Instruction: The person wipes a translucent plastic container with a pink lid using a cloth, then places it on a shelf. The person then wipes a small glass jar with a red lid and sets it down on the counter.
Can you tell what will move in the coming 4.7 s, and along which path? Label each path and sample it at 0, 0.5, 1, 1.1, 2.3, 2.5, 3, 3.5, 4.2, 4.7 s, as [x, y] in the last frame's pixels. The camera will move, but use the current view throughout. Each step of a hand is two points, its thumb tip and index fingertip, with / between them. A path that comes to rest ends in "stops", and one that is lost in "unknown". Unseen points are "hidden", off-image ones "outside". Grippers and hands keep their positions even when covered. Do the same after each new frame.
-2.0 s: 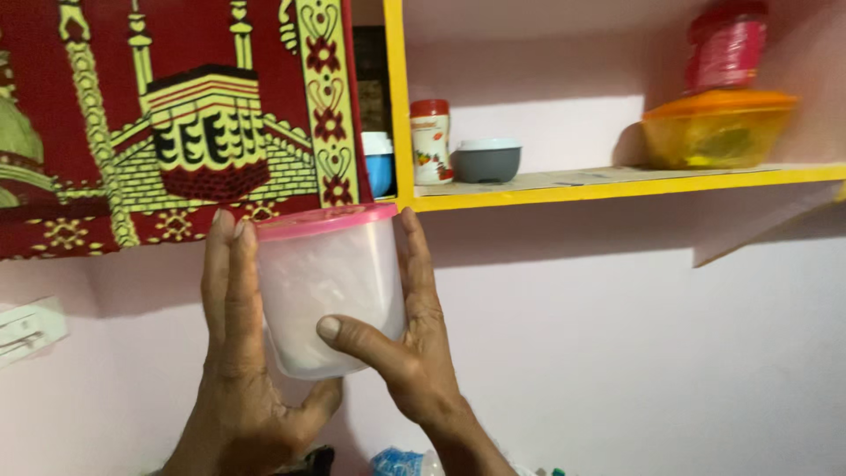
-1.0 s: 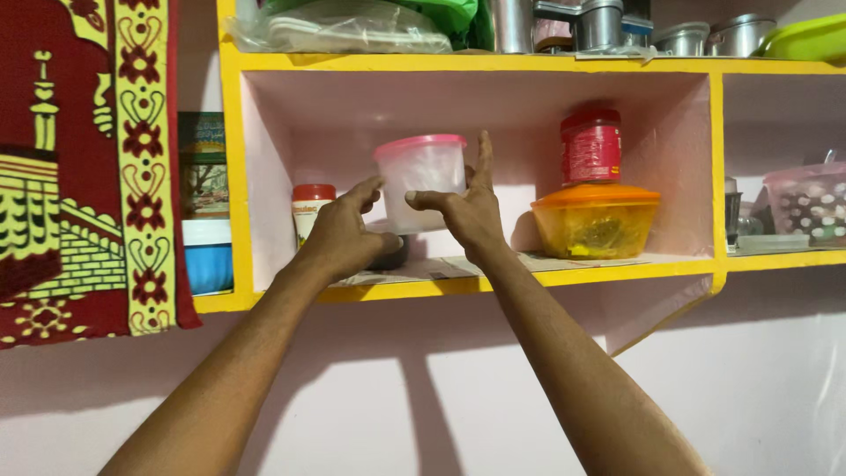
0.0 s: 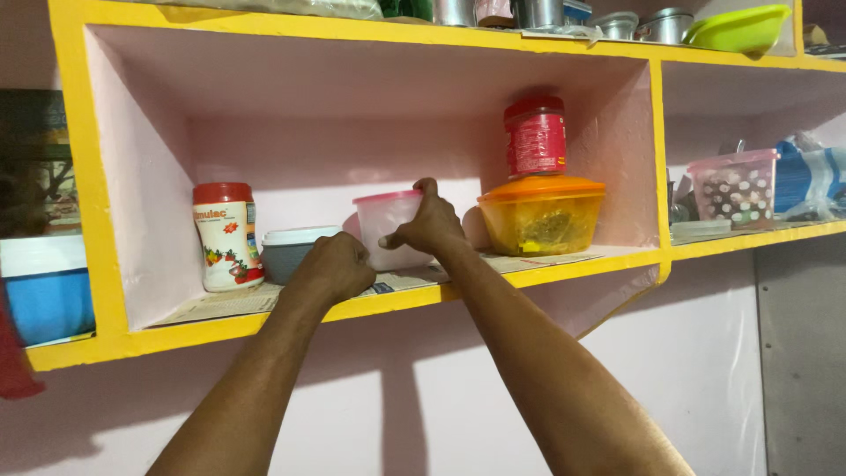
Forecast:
translucent plastic container with pink lid: [393, 230] [383, 238] [377, 235] [377, 238] [392, 236] [392, 236] hidden hidden hidden hidden
left hand: [360, 275]/[360, 266] [357, 278]/[362, 232] [353, 277]/[366, 231] [352, 279]/[368, 238] [321, 230]/[322, 217] [263, 241]/[269, 221] outside unknown
right hand: [383, 245]/[419, 186] [386, 254]/[420, 189] [398, 262]/[418, 208] [398, 252]/[412, 221] [379, 188]/[373, 178] [277, 208]/[257, 195] outside unknown

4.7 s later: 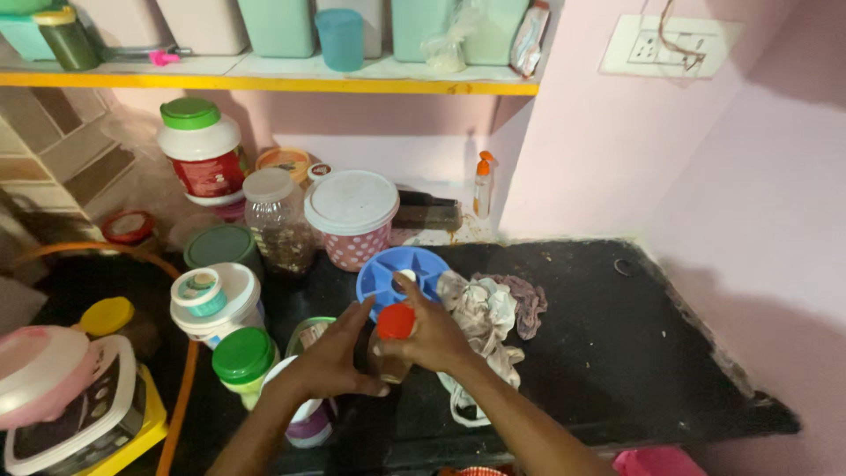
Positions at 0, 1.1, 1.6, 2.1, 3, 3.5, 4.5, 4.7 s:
small clear jar with red lid: [394, 344] [522, 183] [549, 136] [573, 166] [598, 126] [545, 217] [495, 258] [507, 240]
white cloth: [481, 331] [579, 259] [573, 236] [661, 141] [597, 239] [586, 225] [490, 330] [490, 330]
left hand: [385, 394]/[375, 294] [490, 147]/[531, 134] [522, 112]/[545, 90] [553, 102]/[597, 70] [565, 105]/[598, 80] [528, 154]/[558, 121] [478, 230]/[502, 202] [488, 214]/[514, 177]
right hand: [380, 351]/[396, 271] [689, 203]/[646, 188] [546, 211]/[577, 165] [613, 168]/[653, 115] [581, 209]/[623, 171] [577, 193]/[615, 162] [512, 312]/[527, 288] [542, 296]/[541, 288]

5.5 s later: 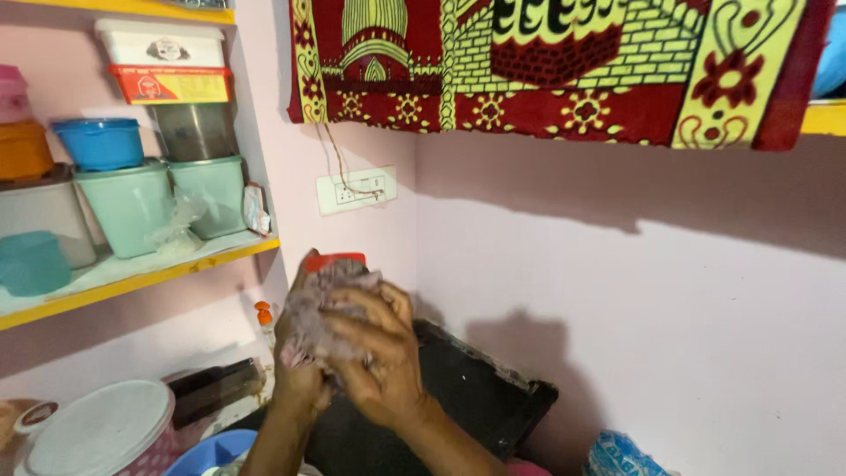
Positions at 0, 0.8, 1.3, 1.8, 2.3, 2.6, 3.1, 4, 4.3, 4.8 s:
small clear jar with red lid: [334, 291] [322, 301] [309, 286] [342, 303] [331, 300] [318, 283] [325, 319] [296, 275] [306, 292] [283, 291]
grey-mauve rag: [324, 317] [365, 278] [346, 353] [395, 323] [392, 300] [340, 347] [350, 278] [319, 339] [365, 320] [331, 327]
left hand: [298, 283]/[326, 255] [289, 271]/[310, 248] [265, 264]/[302, 236] [339, 282]/[307, 238] [337, 294]/[299, 225] [286, 267]/[296, 231] [298, 276]/[297, 239] [283, 266]/[258, 217] [325, 281]/[260, 218] [266, 272]/[263, 219]
right hand: [330, 343]/[320, 310] [370, 303]/[369, 265] [370, 345]/[371, 302] [386, 311]/[393, 282] [386, 287]/[384, 252] [351, 353]/[354, 308] [358, 304]/[346, 269] [336, 341]/[343, 302] [363, 318]/[362, 282] [340, 333]/[338, 283]

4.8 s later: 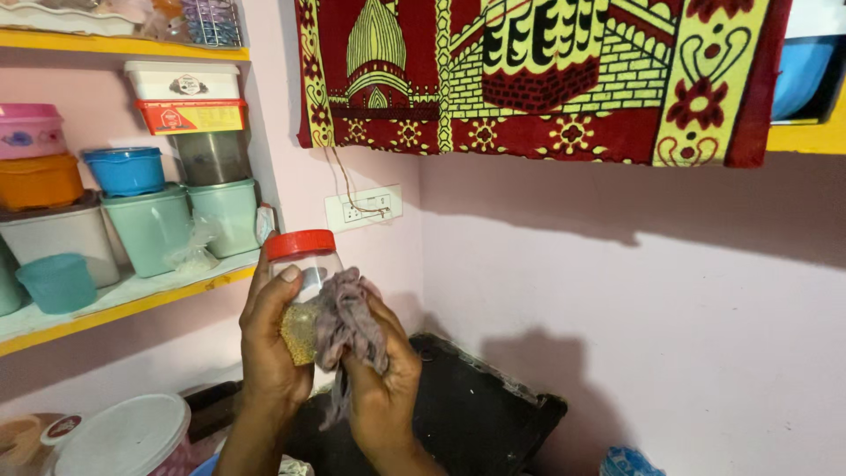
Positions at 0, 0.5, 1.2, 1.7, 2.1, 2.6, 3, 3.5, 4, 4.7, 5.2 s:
small clear jar with red lid: [304, 296] [316, 310] [316, 322] [312, 330] [312, 305] [342, 365] [345, 347] [340, 346] [305, 338] [288, 349] [270, 363]
white cloth: [295, 467] [295, 467] [295, 467] [295, 467] [295, 467] [295, 467] [295, 467] [295, 467] [295, 467] [295, 467] [268, 471]
grey-mauve rag: [348, 328] [342, 300] [352, 296] [315, 297] [299, 358] [343, 313] [332, 301] [342, 299] [321, 373] [346, 399] [326, 422]
left hand: [290, 278]/[286, 231] [304, 288]/[288, 237] [287, 290]/[311, 274] [286, 284]/[319, 275] [286, 295]/[319, 297] [357, 363]/[351, 311] [377, 369]/[293, 249] [372, 370]/[292, 259] [316, 313]/[283, 273] [252, 323]/[281, 307] [251, 338]/[257, 300]
right hand: [356, 334]/[354, 288] [356, 315]/[350, 275] [362, 306]/[355, 270] [340, 328]/[330, 292] [342, 358]/[332, 333] [376, 300]/[355, 280] [333, 304]/[334, 276] [339, 299]/[330, 278] [344, 342]/[342, 309] [351, 392]/[361, 382] [279, 475]/[291, 434]

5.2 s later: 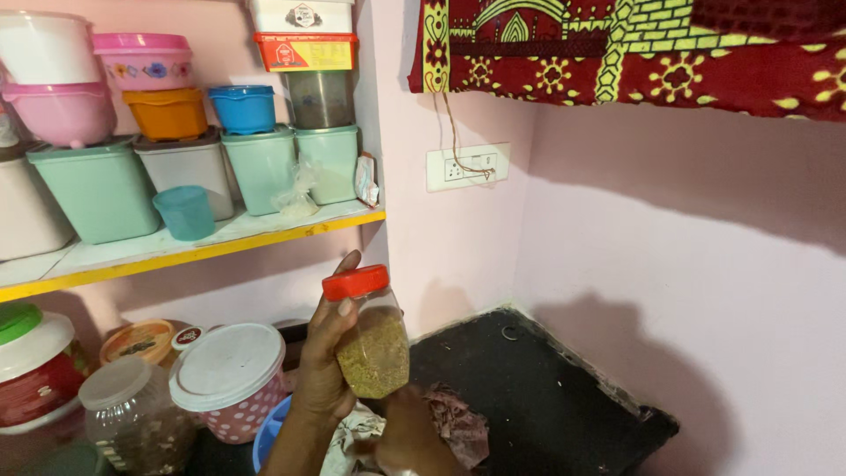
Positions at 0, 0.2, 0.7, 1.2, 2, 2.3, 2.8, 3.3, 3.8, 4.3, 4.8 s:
small clear jar with red lid: [366, 332] [357, 332] [330, 310] [373, 328] [396, 280] [387, 284] [364, 279] [383, 285] [410, 292] [442, 298] [507, 279]
white cloth: [354, 443] [354, 436] [436, 355] [482, 437] [449, 470] outside [627, 414] [656, 456] [611, 409] [609, 416] [570, 411]
left hand: [350, 303]/[356, 258] [338, 306]/[346, 258] [303, 282]/[320, 240] [357, 298]/[370, 261] [343, 247]/[405, 234] [348, 245]/[389, 237] [351, 246]/[364, 251] [447, 264]/[467, 254] [408, 242]/[432, 228] [437, 256]/[457, 231] [413, 333]/[420, 325]
right hand: [361, 435]/[373, 394] [342, 422]/[354, 405] [460, 292]/[434, 292] [463, 279]/[460, 282] [452, 397]/[437, 378] [488, 399]/[470, 391] [555, 297]/[546, 297] [467, 308]/[455, 274] [467, 276]/[458, 242] [495, 297]/[483, 259] [557, 271]/[535, 254]

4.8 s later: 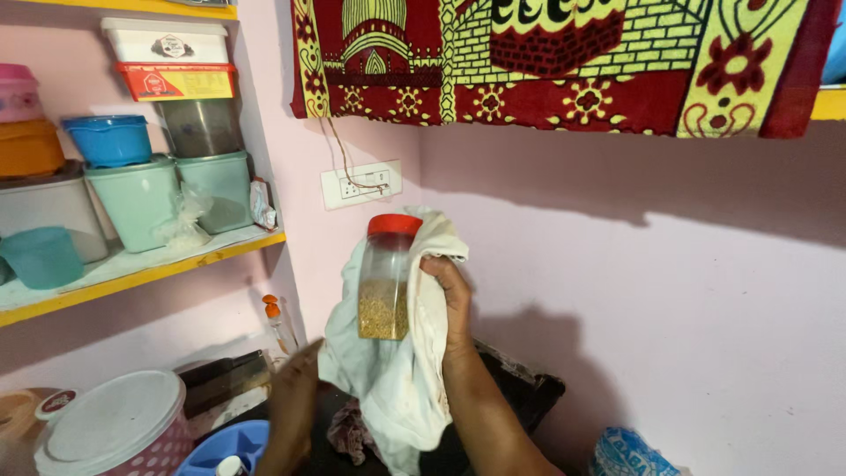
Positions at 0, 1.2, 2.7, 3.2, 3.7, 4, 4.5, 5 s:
small clear jar with red lid: [387, 278] [363, 289] [323, 334] [339, 324] [353, 316] [353, 338] [352, 381] hidden
white cloth: [403, 357] [373, 330] [351, 356] [357, 340] [361, 351] [374, 352] [380, 367] [354, 364]
left hand: [314, 343]/[323, 335] [356, 318]/[350, 285] [313, 364]/[339, 327] [370, 368]/[347, 289] [307, 307]/[334, 300] [320, 318]/[338, 310] [347, 279]/[356, 252] [336, 307]/[349, 289]
right hand: [425, 265]/[410, 254] [376, 323]/[388, 266] [342, 308]/[332, 234] [350, 289]/[357, 252] [369, 324]/[364, 282] [360, 313]/[370, 266] [383, 329]/[386, 279] [355, 333]/[376, 272]

